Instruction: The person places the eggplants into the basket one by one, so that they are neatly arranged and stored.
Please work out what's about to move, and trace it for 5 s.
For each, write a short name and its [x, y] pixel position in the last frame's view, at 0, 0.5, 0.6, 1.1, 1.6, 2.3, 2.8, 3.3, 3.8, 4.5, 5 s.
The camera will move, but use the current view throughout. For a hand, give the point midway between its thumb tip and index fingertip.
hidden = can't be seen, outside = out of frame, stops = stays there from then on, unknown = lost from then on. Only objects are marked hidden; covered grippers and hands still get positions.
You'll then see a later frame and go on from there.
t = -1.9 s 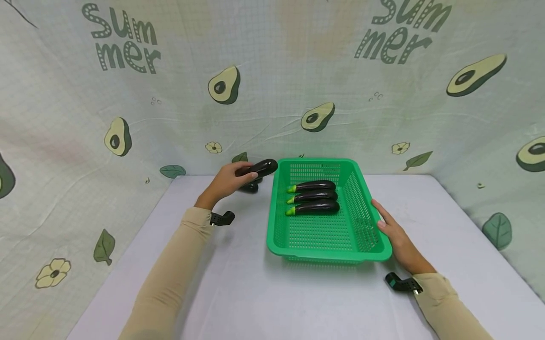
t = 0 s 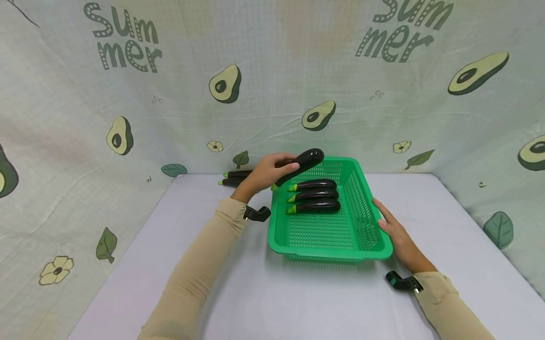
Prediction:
dark purple eggplant: [299, 167] [308, 175] [310, 178] [315, 187] [317, 199] [319, 209] [317, 211] [318, 213] [321, 226] [319, 216] [320, 216]
left hand: [299, 163] [311, 170] [313, 173] [321, 185] [324, 198] [327, 209] [325, 211] [325, 212] [325, 220] [318, 217] [316, 216]

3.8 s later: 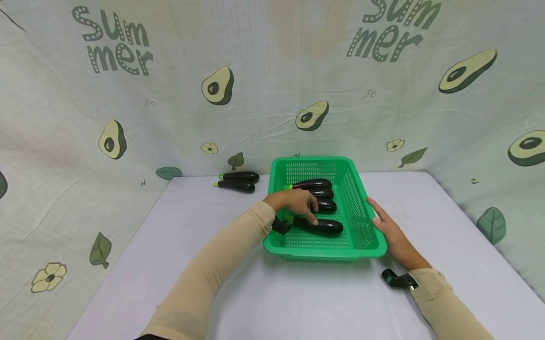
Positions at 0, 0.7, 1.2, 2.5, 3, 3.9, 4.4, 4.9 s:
left hand: [320, 220] [313, 217] [311, 216] [307, 192] [282, 170] [239, 176] [234, 179] [233, 181]

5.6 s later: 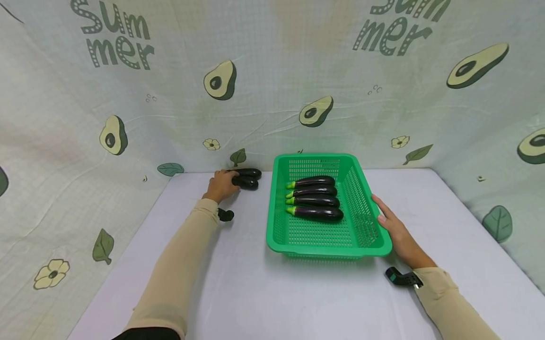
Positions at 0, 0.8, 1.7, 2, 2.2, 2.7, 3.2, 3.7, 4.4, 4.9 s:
dark purple eggplant: [239, 182] [241, 183] [248, 178] [248, 176] [253, 176] [263, 178] [271, 177] [281, 176] [291, 179] [301, 183]
left hand: [238, 182] [239, 185] [247, 180] [247, 179] [252, 178] [262, 181] [270, 179] [280, 179] [290, 181] [300, 186]

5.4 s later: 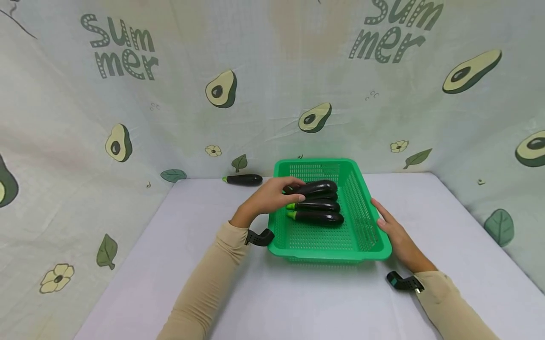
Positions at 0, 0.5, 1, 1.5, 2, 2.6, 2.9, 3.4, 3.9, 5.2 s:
dark purple eggplant: [308, 190] [313, 190] [317, 196] [319, 197] [324, 201] [322, 215] [323, 218] [323, 220] [321, 224] [317, 244]
left hand: [307, 193] [311, 193] [317, 198] [319, 199] [325, 205] [324, 215] [325, 220] [324, 222] [323, 226] [304, 201]

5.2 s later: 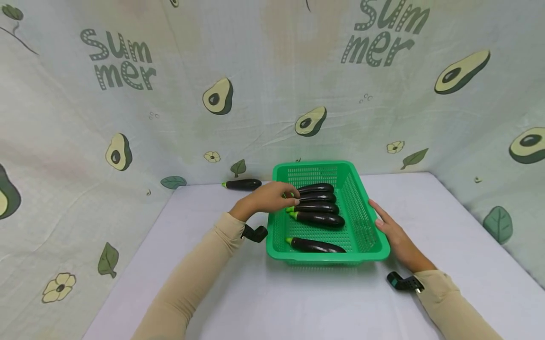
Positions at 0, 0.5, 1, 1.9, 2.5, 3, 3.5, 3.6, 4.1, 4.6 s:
left hand: [302, 203] [266, 187] [254, 188] [242, 182] [244, 183] [248, 183] [248, 183] [247, 183] [245, 185] [243, 184]

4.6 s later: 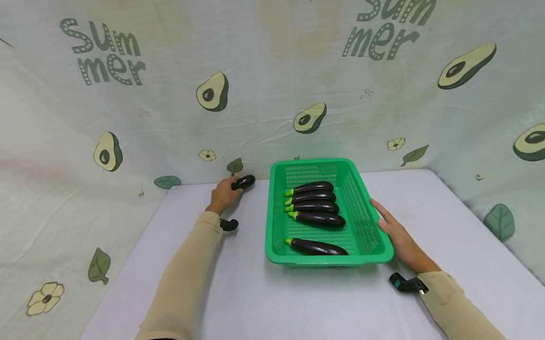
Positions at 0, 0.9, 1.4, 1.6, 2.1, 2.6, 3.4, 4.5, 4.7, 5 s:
dark purple eggplant: [239, 184] [239, 182] [241, 179] [243, 180] [245, 178] [246, 179] [260, 180] [285, 176] [292, 177] [301, 179]
left hand: [240, 184] [240, 181] [243, 179] [245, 180] [248, 177] [249, 178] [262, 176] [287, 173] [294, 173] [302, 175]

